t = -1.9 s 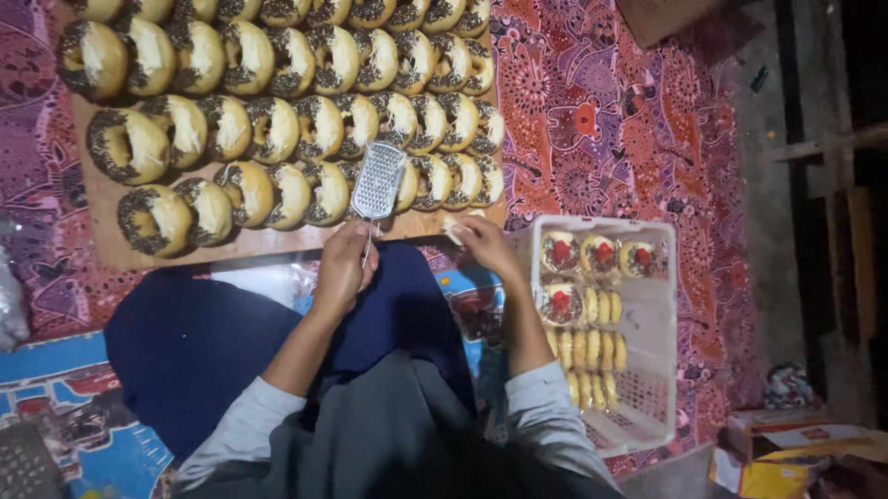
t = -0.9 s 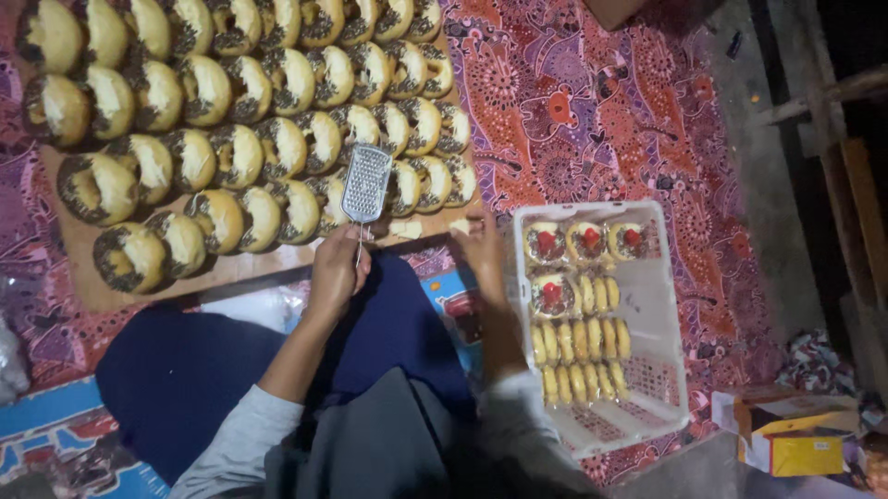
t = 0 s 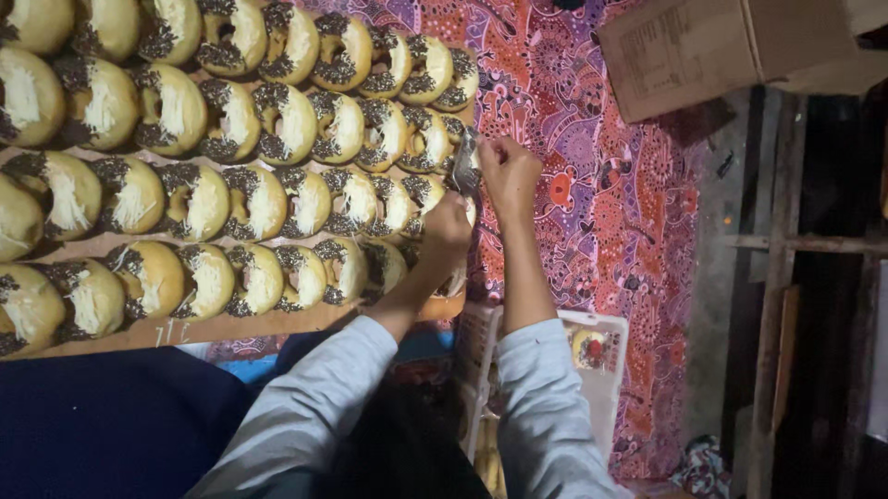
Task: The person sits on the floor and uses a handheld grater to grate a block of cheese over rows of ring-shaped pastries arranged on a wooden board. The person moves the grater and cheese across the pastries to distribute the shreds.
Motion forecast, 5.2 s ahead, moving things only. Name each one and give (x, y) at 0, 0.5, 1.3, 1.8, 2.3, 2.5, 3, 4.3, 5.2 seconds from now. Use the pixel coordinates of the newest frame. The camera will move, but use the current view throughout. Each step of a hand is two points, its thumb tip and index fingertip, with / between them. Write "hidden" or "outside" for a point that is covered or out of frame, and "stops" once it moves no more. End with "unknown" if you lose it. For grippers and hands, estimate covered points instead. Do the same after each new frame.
small flat metal grater: (466, 164) (465, 167) (459, 169) (461, 181) (456, 210) (463, 178) (457, 198) outside outside
small chunk of cheese: (477, 158) (473, 161) (467, 165) (471, 163) (475, 161) (473, 164) hidden outside outside
left hand: (459, 200)/(462, 206) (461, 203)/(462, 211) (449, 213)/(453, 219) (458, 230)/(459, 232) (438, 254)/(439, 259) (453, 220)/(454, 224) (442, 247)/(446, 241) outside outside
right hand: (484, 141)/(489, 144) (482, 139)/(492, 149) (482, 148)/(484, 155) (482, 137)/(478, 144) (487, 144)/(487, 154) (486, 147)/(490, 158) (476, 132)/(479, 142) outside (70, 379)/(74, 359)

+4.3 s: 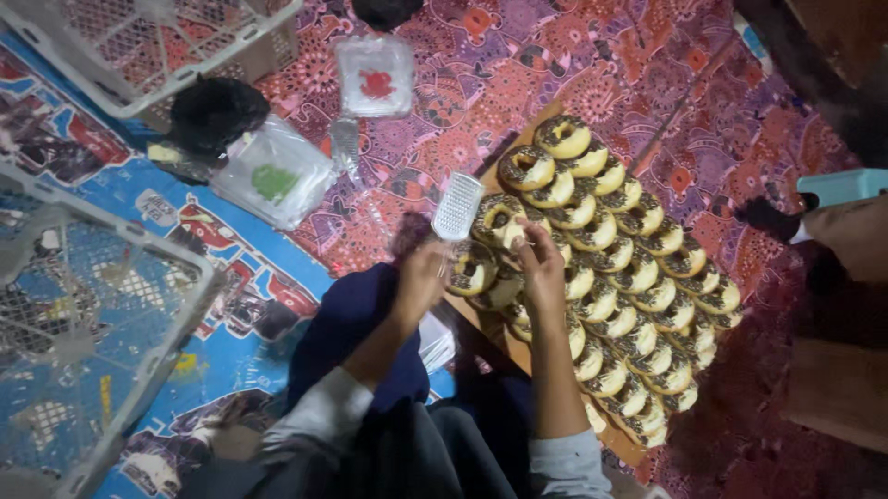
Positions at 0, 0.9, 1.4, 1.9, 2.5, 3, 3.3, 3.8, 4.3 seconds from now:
small flat metal grater: (458, 207) (388, 195) (404, 188) stops
larger curved metal grater: (344, 139) (344, 139) (363, 126) (408, 194) (535, 349) (566, 242) (621, 163) (613, 125) (604, 125)
small chunk of cheese: (515, 233) (472, 337) (463, 349) (483, 330) (507, 330) (547, 253) (594, 193) hidden hidden
left hand: (441, 255)/(452, 257) (367, 193)/(356, 188) (369, 164)/(363, 172) (382, 255)/(385, 269) (462, 359)/(464, 358) (517, 272)/(512, 280) (568, 216)/(568, 221) (580, 177)/(581, 187) (578, 177)/(574, 190)
right hand: (514, 240)/(516, 223) (478, 339)/(473, 327) (469, 349)/(465, 336) (492, 331)/(487, 314) (519, 330)/(514, 311) (555, 257)/(560, 244) (597, 196)/(608, 186) (615, 138)/(621, 144) (607, 133)/(610, 141)

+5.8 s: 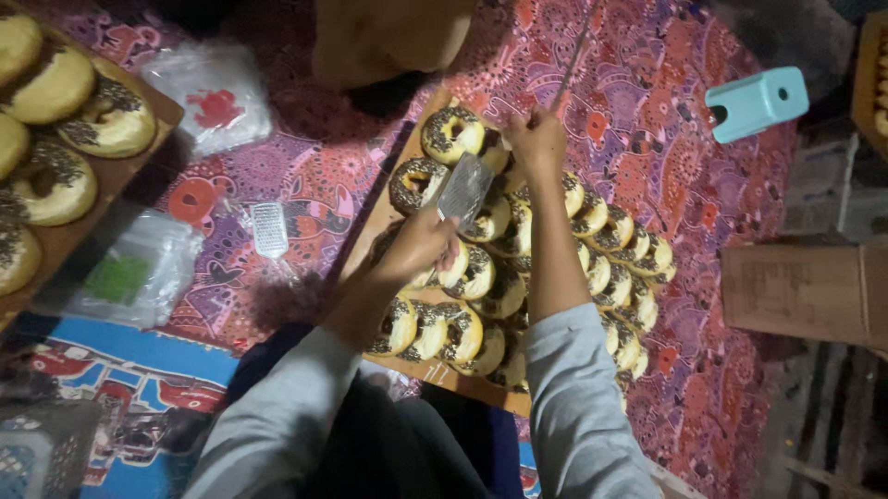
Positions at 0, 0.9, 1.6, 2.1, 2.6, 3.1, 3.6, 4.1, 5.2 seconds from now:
larger curved metal grater: (463, 191) (482, 213) (504, 187) (507, 227) (537, 191) (538, 241) (563, 207) (565, 239) (592, 248)
left hand: (457, 219)/(457, 237) (479, 242)/(474, 266) (508, 214)/(501, 237) (498, 258)/(495, 276) (538, 220)/(534, 235) (531, 270)/(528, 284) (565, 232)/(565, 242) (556, 268)/(553, 283) (584, 275)/(579, 291)
right hand: (514, 120)/(522, 128) (519, 137)/(525, 142) (526, 153)/(532, 159) (558, 153)/(560, 159) (557, 165)/(561, 164) (576, 161)/(576, 167) (580, 180)/(585, 183) (584, 176)/(588, 180) (602, 196)/(607, 198)

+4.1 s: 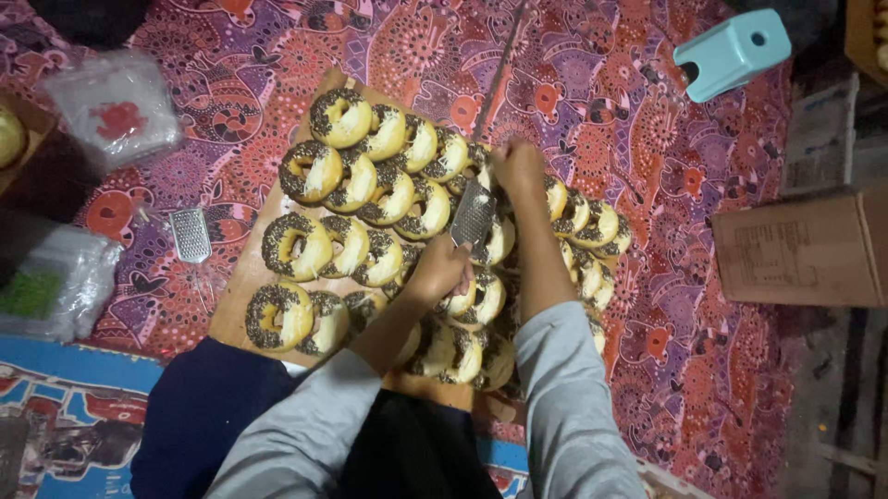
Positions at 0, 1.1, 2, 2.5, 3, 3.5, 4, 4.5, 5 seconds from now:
larger curved metal grater: (473, 212) (508, 218) (548, 207) (542, 208) (537, 231) (578, 226) (575, 227) stops
small chunk of cheese: hidden hidden (560, 201) (554, 195) (574, 196) (586, 221) (585, 213) (585, 228) (586, 222)
left hand: (469, 243)/(469, 259) (505, 247)/(501, 265) (547, 236)/(548, 251) (546, 239)/(544, 248) (531, 260)/(536, 270) (576, 255)/(574, 269) (572, 259)/(569, 270) stops
right hand: (499, 148)/(506, 153) (523, 166)/(530, 168) (562, 207)/(565, 194) (556, 195)/(561, 186) (577, 197)/(576, 190) (590, 223)/(593, 213) (590, 213)/(592, 204) (590, 229)/(592, 221) (591, 215)/(591, 208)

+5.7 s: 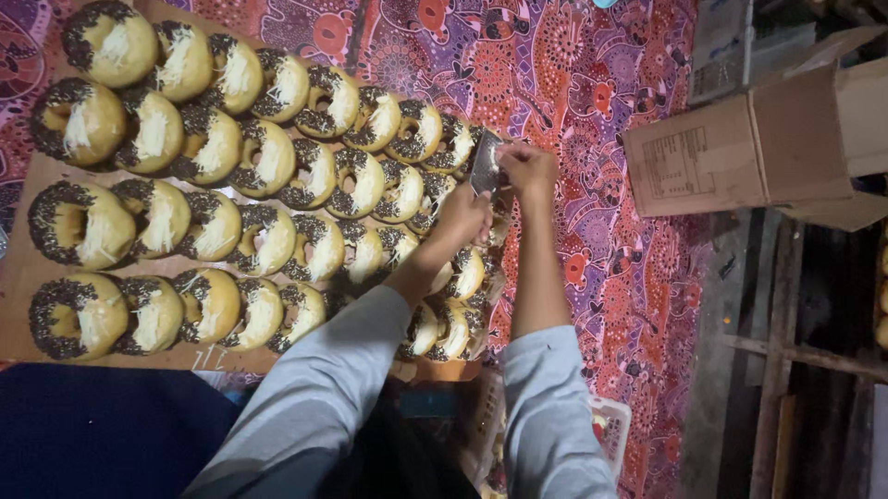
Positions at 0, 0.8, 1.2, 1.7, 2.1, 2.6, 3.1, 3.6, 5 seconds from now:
larger curved metal grater: (486, 162) (484, 167) (483, 169) (481, 191) (410, 130) (466, 179) (478, 170) (422, 330) (293, 315)
left hand: (488, 195)/(489, 202) (486, 198)/(486, 212) (483, 201)/(481, 218) (465, 220)/(466, 227) (404, 161)/(406, 170) (453, 210)/(453, 219) (477, 204)/(476, 214) (412, 374)/(407, 407) (296, 366)/(302, 380)
right hand: (502, 154)/(504, 147) (498, 153)/(499, 144) (497, 152)/(499, 141) (501, 137)/(503, 135) (416, 94)/(415, 90) (480, 161)/(483, 156) (496, 159)/(498, 156) (483, 162)/(485, 149) (484, 293)/(487, 279)

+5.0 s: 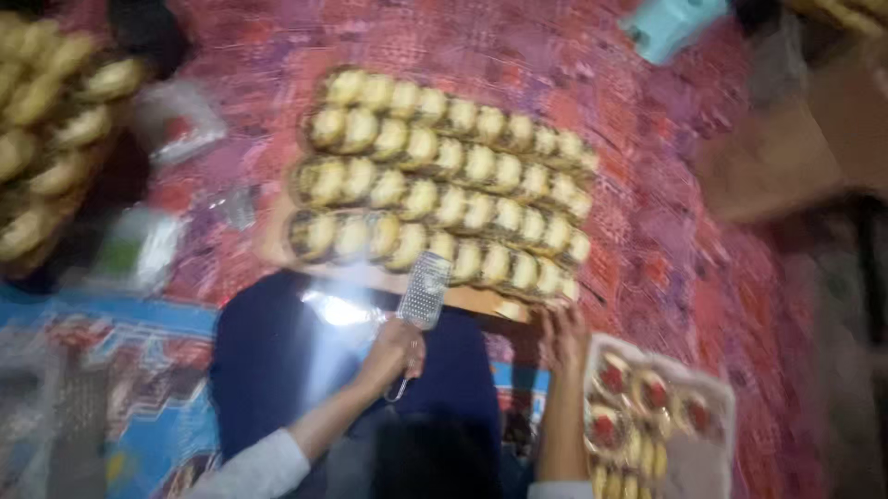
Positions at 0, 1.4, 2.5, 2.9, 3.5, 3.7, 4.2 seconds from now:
larger curved metal grater: (425, 290) (553, 203) (572, 219) stops
small chunk of cheese: hidden (563, 204) (579, 219) (577, 223) (576, 214) (576, 215) (584, 225)
left hand: (421, 328)/(424, 341) (555, 228)/(556, 233) (573, 241)/(574, 244) (571, 242)/(570, 247) stops
right hand: (559, 308)/(561, 300) (564, 201)/(569, 197) (581, 223)/(582, 213) (578, 226)/(580, 219) (577, 216)/(581, 209) (578, 216)/(581, 212) (588, 227)/(585, 221)

